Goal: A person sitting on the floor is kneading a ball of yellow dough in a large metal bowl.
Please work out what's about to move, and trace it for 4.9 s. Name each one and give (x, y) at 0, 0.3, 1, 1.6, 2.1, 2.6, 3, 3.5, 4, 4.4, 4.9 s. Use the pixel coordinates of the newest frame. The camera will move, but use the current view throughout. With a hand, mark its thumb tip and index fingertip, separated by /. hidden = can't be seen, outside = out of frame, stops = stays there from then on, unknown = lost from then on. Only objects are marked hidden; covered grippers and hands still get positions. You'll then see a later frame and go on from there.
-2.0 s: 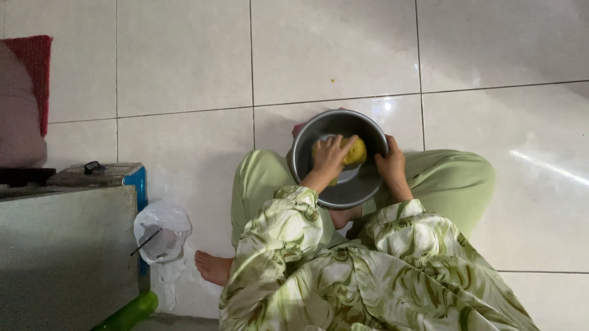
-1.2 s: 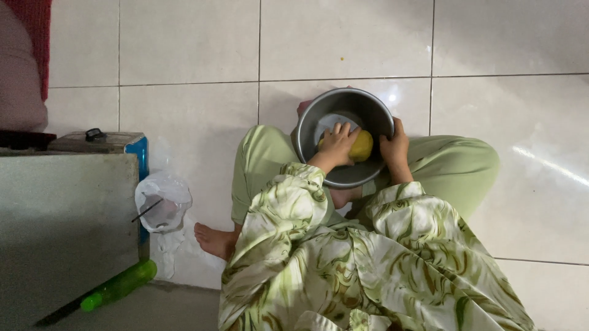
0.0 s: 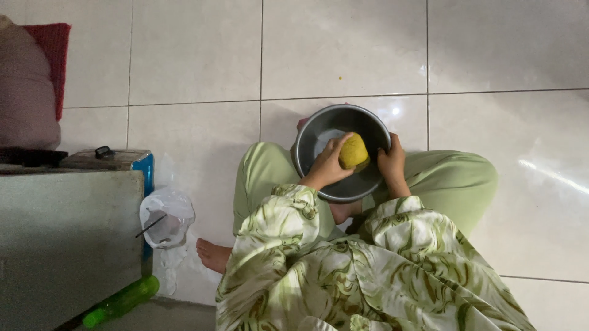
yellow dough ball: (351, 152) (348, 155) (345, 153) (354, 155) (351, 156) (339, 159) (343, 157) (344, 160) (351, 160) (338, 164) (342, 150)
left hand: (353, 169)/(351, 133) (348, 168)/(346, 140) (341, 167)/(355, 145) (354, 166)/(356, 142) (350, 174)/(364, 143) (339, 174)/(347, 145) (342, 170)/(350, 150) (342, 175)/(352, 155) (347, 174)/(359, 154) (330, 153)/(332, 151) (317, 134)/(323, 128)
right hand: (381, 147)/(385, 132) (380, 147)/(385, 131) (379, 147)/(383, 132) (379, 148)/(381, 136) (377, 148)/(381, 135) (376, 149)/(380, 134) (375, 148)/(380, 134) (376, 148)/(380, 134) (376, 148)/(388, 127) (333, 182)/(331, 148) (340, 150)/(355, 129)

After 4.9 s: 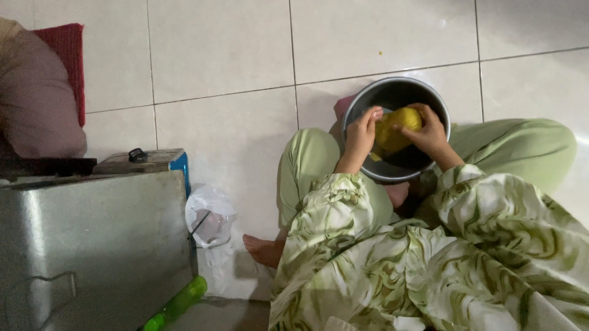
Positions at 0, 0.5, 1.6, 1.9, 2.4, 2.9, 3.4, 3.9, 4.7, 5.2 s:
yellow dough ball: (398, 130) (389, 132) (384, 127) (382, 131) (384, 124) (380, 127) (372, 133) (402, 125) (392, 128) (387, 126)
left hand: (375, 115)/(380, 108) (355, 109)/(362, 96) (356, 105)/(356, 93) (357, 103)/(358, 91) (358, 107)/(357, 90) (354, 116)/(358, 95) (361, 113)/(362, 99) (363, 118)/(364, 101) (372, 110)/(366, 101) (372, 112)/(364, 102)
right hand: (396, 130)/(410, 107) (393, 157)/(383, 118) (387, 145)/(389, 112) (385, 153)/(393, 117) (389, 142)/(396, 113) (379, 143)/(394, 111) (380, 150)/(369, 116) (411, 142)/(405, 108) (395, 147)/(401, 120) (380, 141)/(387, 109)

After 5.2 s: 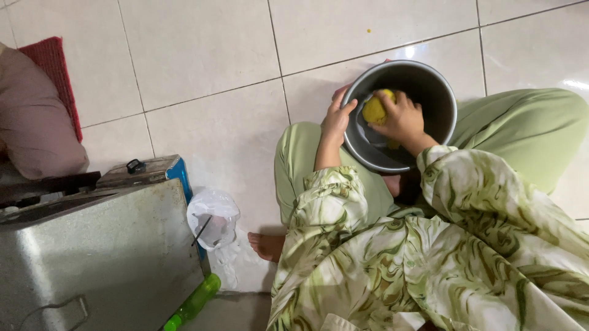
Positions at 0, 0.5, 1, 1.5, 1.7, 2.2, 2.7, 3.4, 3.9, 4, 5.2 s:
yellow dough ball: (379, 109) (395, 124) (386, 111) (382, 118) (384, 128) (384, 119) (391, 115) (384, 114) (384, 109) (384, 111) (386, 130)
left hand: (360, 96)/(352, 86) (359, 97)/(352, 87) (355, 96)/(347, 84) (355, 103)/(350, 88) (357, 107)/(351, 92) (363, 95)/(368, 74) (363, 98)/(366, 76) (361, 99)/(364, 78) (362, 98)/(365, 77) (362, 98)/(364, 77) (356, 99)/(356, 79)
right hand: (373, 125)/(378, 91) (396, 147)/(394, 110) (379, 118)/(386, 94) (371, 133)/(379, 109) (374, 143)/(382, 119) (381, 117)/(393, 100) (388, 122)/(396, 96) (391, 136)/(393, 100) (376, 127)/(387, 93) (376, 128)/(386, 94) (385, 153)/(385, 116)

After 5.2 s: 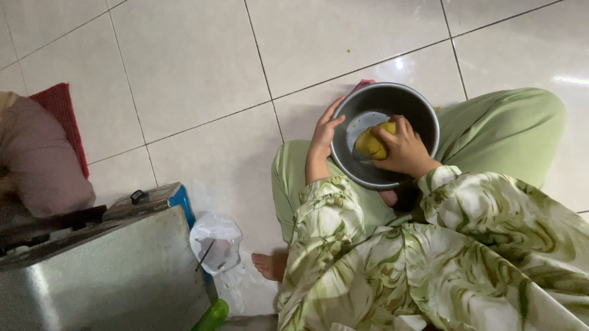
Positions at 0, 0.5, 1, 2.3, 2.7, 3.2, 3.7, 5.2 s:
yellow dough ball: (375, 141) (371, 127) (363, 132) (370, 132) (385, 142) (382, 133) (368, 132) (386, 144)
left hand: (343, 114)/(342, 96) (342, 114)/(342, 95) (343, 114)/(342, 95) (345, 116)/(343, 96) (346, 115)/(347, 96) (346, 117)/(344, 96) (343, 113)/(342, 92) (371, 161)/(378, 130)
right hand: (377, 163)/(373, 127) (370, 121)/(378, 102) (355, 143)/(359, 119) (366, 148)/(368, 115) (385, 164)/(376, 133) (377, 146)/(375, 123) (363, 140)/(363, 122) (389, 163)/(386, 127)

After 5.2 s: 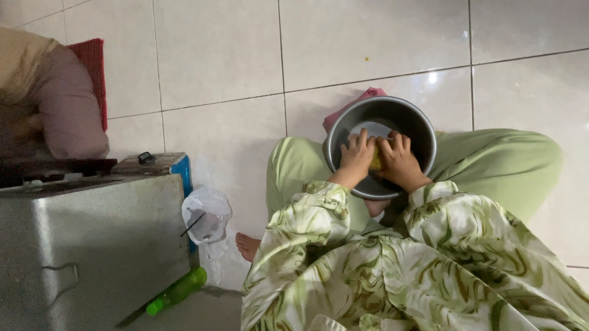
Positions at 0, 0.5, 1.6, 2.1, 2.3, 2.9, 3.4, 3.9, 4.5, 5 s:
yellow dough ball: (375, 154) (379, 145) (376, 148) (375, 144) (376, 141) (374, 153) stops
left hand: (359, 168)/(371, 139) (367, 154)/(375, 127) (371, 162)/(373, 132) (364, 156)/(371, 126) (363, 154)/(371, 125) (362, 164)/(369, 138) stops
right hand: (375, 173)/(377, 138) (376, 164)/(385, 127) (375, 165)/(379, 132) (377, 164)/(379, 127) (374, 160)/(378, 123) (379, 174)/(377, 136) (374, 171)/(376, 134) (372, 169)/(376, 134) stops

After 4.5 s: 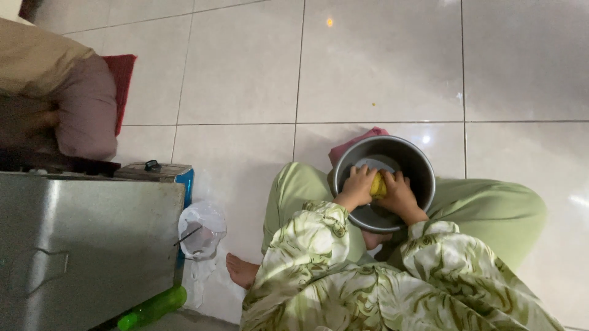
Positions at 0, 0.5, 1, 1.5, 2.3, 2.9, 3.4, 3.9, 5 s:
yellow dough ball: (377, 184) (377, 184) (377, 185) (373, 182) (368, 167) (357, 167) (375, 177) (366, 174) (384, 195)
large metal bowl: (384, 184) (384, 184) (384, 184) (384, 184) (390, 180) stops
left hand: (367, 196)/(374, 171) (366, 195)/(375, 170) (368, 196)/(374, 173) (372, 176)/(383, 154) (349, 150)/(355, 136) (353, 145)/(351, 134) (356, 144)/(355, 134) (352, 150)/(352, 138) (350, 146)/(351, 138)
right hand: (376, 203)/(382, 170) (374, 200)/(383, 170) (377, 201)/(383, 172) (377, 197)/(377, 162) (361, 179)/(372, 152) (357, 184)/(364, 153) (375, 190)/(381, 159) (350, 180)/(364, 170) (374, 193)/(384, 172)

